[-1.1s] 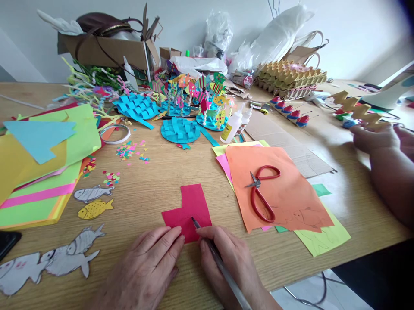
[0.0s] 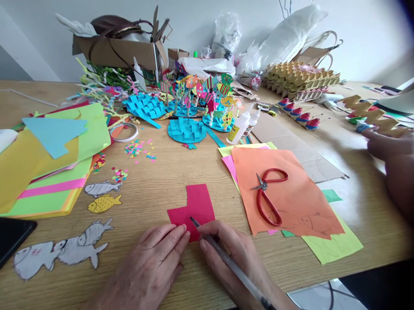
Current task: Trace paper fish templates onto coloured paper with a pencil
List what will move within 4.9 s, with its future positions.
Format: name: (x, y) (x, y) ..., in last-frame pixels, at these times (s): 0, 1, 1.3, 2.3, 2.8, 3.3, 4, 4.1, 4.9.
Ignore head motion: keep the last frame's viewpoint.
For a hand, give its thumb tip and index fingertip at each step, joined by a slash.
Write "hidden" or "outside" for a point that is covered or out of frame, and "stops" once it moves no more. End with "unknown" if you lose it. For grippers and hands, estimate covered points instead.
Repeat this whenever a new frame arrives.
clear pen with black grip: (230, 263) (227, 259) (226, 259) (226, 259) (227, 259) (228, 259) (238, 254) (233, 255) (230, 255)
left hand: (175, 250)/(192, 233) (173, 250)/(192, 233) (172, 251)/(191, 233) (172, 252)/(190, 233) (174, 252)/(191, 233) (174, 252)/(190, 231) (183, 245)/(192, 231) stops
right hand: (206, 240)/(198, 242) (203, 235)/(192, 234) (205, 236)/(192, 236) (204, 236)/(192, 235) (205, 235)/(193, 233) (205, 235)/(195, 234) (210, 231)/(200, 229) (207, 231)/(198, 231) (204, 233)/(194, 233)

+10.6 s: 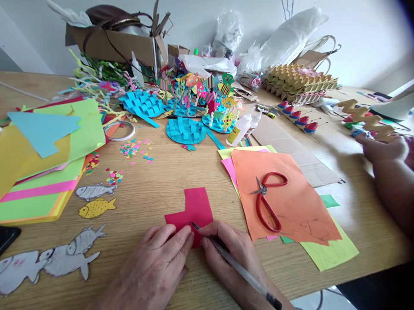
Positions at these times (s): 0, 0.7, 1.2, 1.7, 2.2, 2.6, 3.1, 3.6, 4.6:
clear pen with black grip: (235, 264) (236, 264) (237, 263) (237, 263) (238, 264) (238, 263) (239, 264) (239, 263) (264, 280)
left hand: (185, 252)/(195, 235) (188, 256)/(194, 236) (188, 256)/(195, 235) (186, 253)/(194, 235) (185, 254)/(195, 236) (184, 256)/(195, 237) (185, 254)/(195, 236) (183, 253)/(194, 237) (169, 251)/(193, 237)
right hand: (209, 238)/(198, 240) (210, 237)/(200, 238) (210, 236)/(201, 239) (211, 236)/(200, 238) (211, 235)/(202, 238) (211, 236)/(202, 239) (211, 237)/(202, 238) (213, 235)/(203, 237) (226, 245)/(218, 250)

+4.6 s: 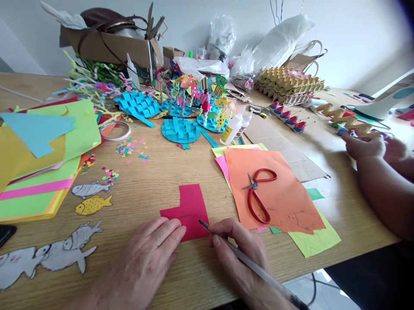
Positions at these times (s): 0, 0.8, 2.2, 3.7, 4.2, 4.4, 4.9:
clear pen with black grip: (251, 263) (228, 281) stops
left hand: (164, 243)/(187, 230) (157, 242)/(179, 248) (153, 245)/(179, 244) (157, 243)/(179, 249) (159, 242)/(179, 247) (158, 242)/(180, 246) (156, 245)/(180, 246)
right hand: (217, 235)/(210, 239) (203, 254)/(193, 259) (206, 253)/(198, 258) (201, 253)/(192, 257) stops

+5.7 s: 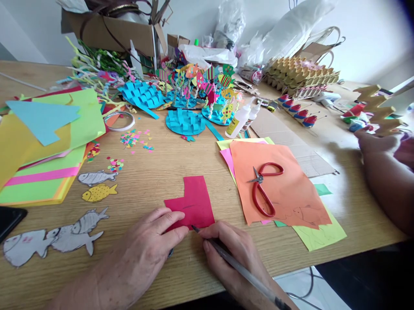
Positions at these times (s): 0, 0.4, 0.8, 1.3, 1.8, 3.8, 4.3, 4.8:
clear pen with black grip: (239, 267) (239, 268) (241, 267) (242, 267) (243, 268) (276, 288) (250, 248) (250, 249)
left hand: (160, 233)/(189, 231) (162, 234)/(189, 231) (163, 233)/(189, 231) (160, 234)/(189, 231) (160, 234)/(189, 231) (131, 295)/(153, 277) unknown
right hand: (210, 240)/(200, 244) (209, 241)/(199, 244) (211, 241)/(201, 243) (212, 241)/(203, 245) (213, 241)/(205, 244) (239, 252)/(229, 247) (224, 232)/(218, 236) (222, 232)/(218, 235)

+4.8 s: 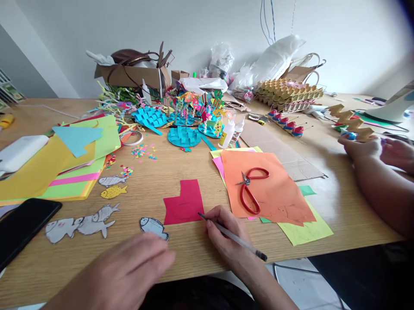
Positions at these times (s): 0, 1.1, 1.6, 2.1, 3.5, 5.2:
clear pen with black grip: (232, 235) (231, 241) (233, 241) (240, 238) (222, 251) hidden
left hand: (146, 281)/(168, 271) (180, 219)/(194, 220) (177, 221)/(194, 220) (173, 222)/(195, 220) (143, 223)/(159, 211) (106, 196)/(111, 194)
right hand: (209, 222)/(206, 225) (208, 223)/(203, 224) (209, 224)/(204, 227) (214, 221)/(211, 225) (208, 231)/(196, 221) unknown

